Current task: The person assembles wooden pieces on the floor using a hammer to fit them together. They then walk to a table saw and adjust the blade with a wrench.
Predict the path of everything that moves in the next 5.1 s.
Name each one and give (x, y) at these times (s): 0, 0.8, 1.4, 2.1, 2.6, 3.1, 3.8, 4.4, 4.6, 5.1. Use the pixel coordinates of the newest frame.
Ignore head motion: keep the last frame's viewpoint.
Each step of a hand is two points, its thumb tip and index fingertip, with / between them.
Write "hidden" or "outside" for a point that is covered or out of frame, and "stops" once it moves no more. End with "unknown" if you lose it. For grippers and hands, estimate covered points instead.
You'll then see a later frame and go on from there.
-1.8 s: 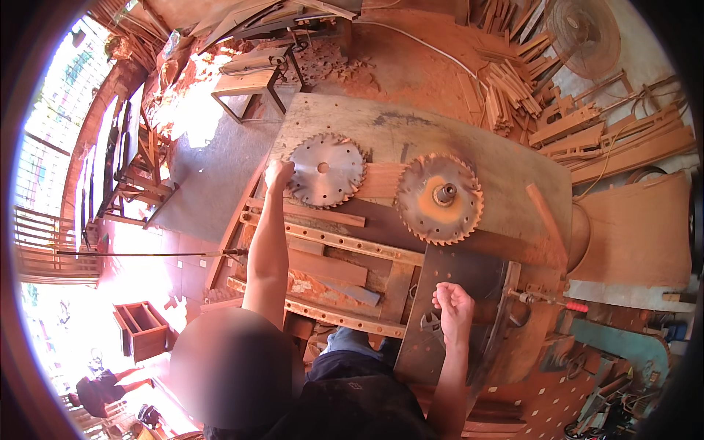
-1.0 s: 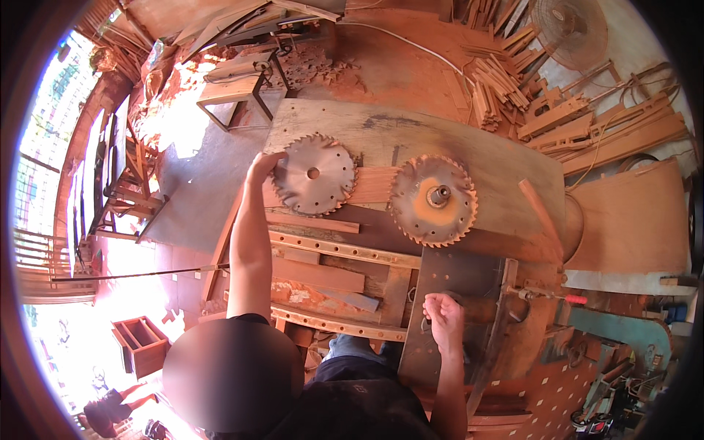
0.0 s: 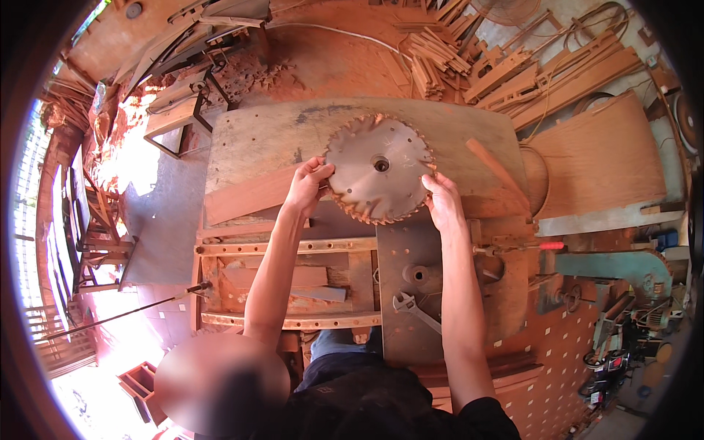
metal spacer collar: (417, 275) (417, 275) (417, 275) (417, 275) (417, 275) (405, 190) (380, 169) stops
left hand: (331, 165)/(333, 164) (335, 173)/(335, 175) (328, 170)/(326, 176) (325, 178)/(325, 179) (326, 178)/(319, 178) (313, 176)/(308, 174) (301, 182)/(302, 179) (322, 182)/(320, 176) (324, 183)/(323, 176) (341, 190)/(339, 183)
right hand: (424, 175)/(420, 171) (417, 180)/(415, 178) (415, 184)/(420, 187) (418, 183)/(421, 183) (403, 272)/(417, 246) (400, 200)/(407, 180) (383, 180)/(382, 158) (393, 217)/(394, 195) (369, 290)/(371, 280) (450, 329)/(456, 317)

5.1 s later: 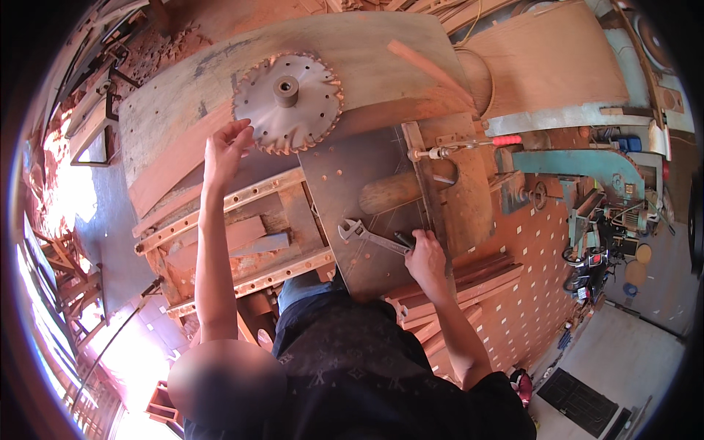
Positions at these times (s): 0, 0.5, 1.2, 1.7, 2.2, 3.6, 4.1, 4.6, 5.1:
dark arbor bolt: (405, 239) (362, 141) (289, 88) (294, 91) (290, 91) hidden hidden hidden hidden
left hand: (251, 129)/(250, 122) (305, 97)/(278, 78) (306, 94)/(286, 86) (313, 95)/(295, 85) (300, 96)/(282, 87) (296, 113)/(278, 91) (250, 118)/(235, 105) (261, 123)/(239, 110) (258, 126)/(234, 114)
right hand: (413, 249)/(416, 234) (379, 148)/(378, 135) (297, 76)/(306, 74) (293, 86)/(309, 75) (278, 87)/(300, 79) (285, 92)/(295, 71) (287, 85)/(301, 79) (289, 90)/(300, 79) (278, 83)/(293, 80)

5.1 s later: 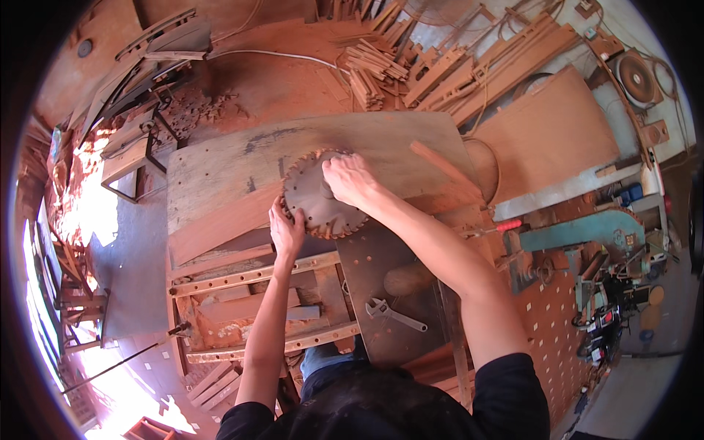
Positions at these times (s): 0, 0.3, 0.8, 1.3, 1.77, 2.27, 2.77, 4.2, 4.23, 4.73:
left hand: (298, 209)/(278, 195) (299, 210)/(280, 196) (300, 210)/(280, 197) (301, 210)/(280, 196) (298, 210)/(281, 197) (299, 211)/(281, 197) (295, 210)/(277, 196) (297, 215)/(278, 201) (299, 214)/(280, 201) (300, 207)/(297, 217)
right hand: (322, 176)/(333, 175) (329, 179)/(334, 176) (327, 173)/(333, 167) (330, 179)/(337, 169) (325, 181)/(333, 175) (322, 183)/(335, 180) (321, 182)/(331, 181) (329, 186)/(335, 178) (330, 186)/(336, 178) (398, 322)/(405, 305)

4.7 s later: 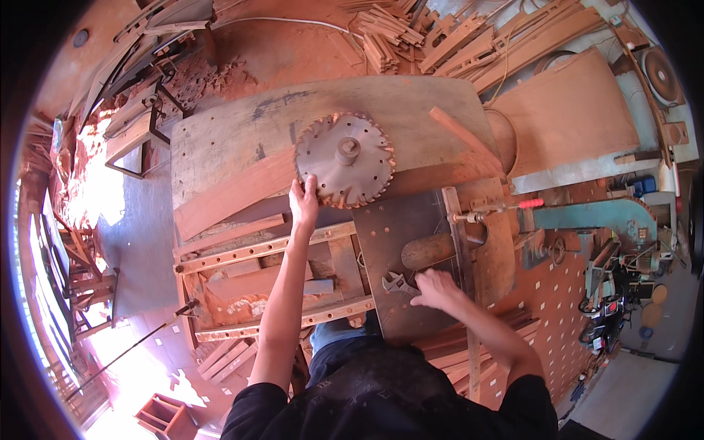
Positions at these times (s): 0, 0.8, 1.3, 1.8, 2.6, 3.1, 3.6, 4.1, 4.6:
adjustable wrench: (409, 289) (394, 140) (371, 133) (375, 151) (376, 159) (372, 161) (416, 187) (537, 238) (509, 221)
left hand: (313, 174)/(310, 184) (312, 175)/(312, 188) (312, 179)/(313, 186) (311, 176)/(311, 189) (384, 146)/(395, 158) (385, 149)/(392, 163) (375, 191)/(391, 194) (353, 284)/(355, 282) (340, 330)/(342, 326)
right hand: (413, 297)/(421, 279) (396, 152)/(412, 149) (375, 144)/(393, 134) (381, 160)/(397, 167) (392, 168)/(404, 164) (392, 172)/(404, 172) (413, 202)/(424, 215) (537, 240)/(536, 250) (502, 205)/(503, 216)

